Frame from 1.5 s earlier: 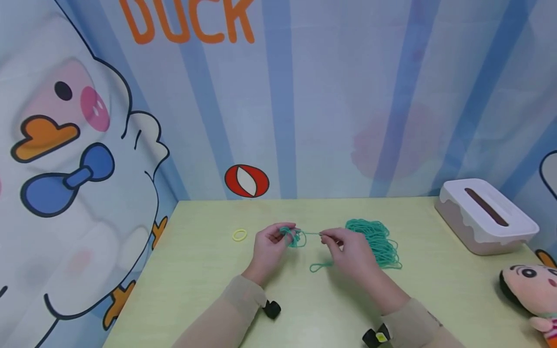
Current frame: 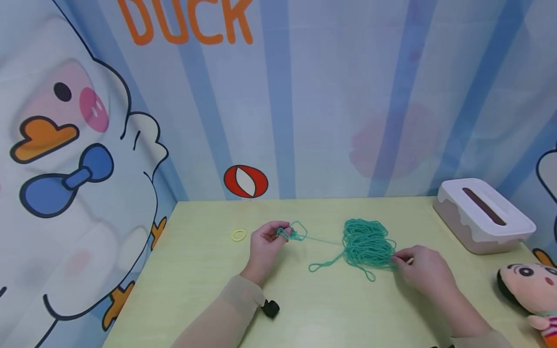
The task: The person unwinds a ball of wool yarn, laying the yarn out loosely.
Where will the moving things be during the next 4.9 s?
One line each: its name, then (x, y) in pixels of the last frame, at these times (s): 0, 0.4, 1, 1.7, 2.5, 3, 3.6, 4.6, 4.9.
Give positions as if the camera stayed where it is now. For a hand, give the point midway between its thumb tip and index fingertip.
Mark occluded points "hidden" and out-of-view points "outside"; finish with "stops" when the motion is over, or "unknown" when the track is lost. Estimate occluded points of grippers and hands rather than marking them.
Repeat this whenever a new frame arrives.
right hand: (383, 251) (331, 236) (328, 231) (371, 223) (376, 245) (302, 241) (333, 229) (382, 232) (387, 246)

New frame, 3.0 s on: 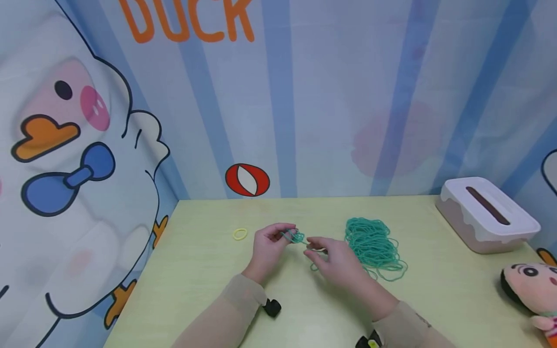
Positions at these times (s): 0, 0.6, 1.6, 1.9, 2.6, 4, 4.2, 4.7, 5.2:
right hand: (303, 240) (334, 229) (385, 232) (390, 245) (330, 236) (381, 237) (388, 245) (347, 235) (300, 241)

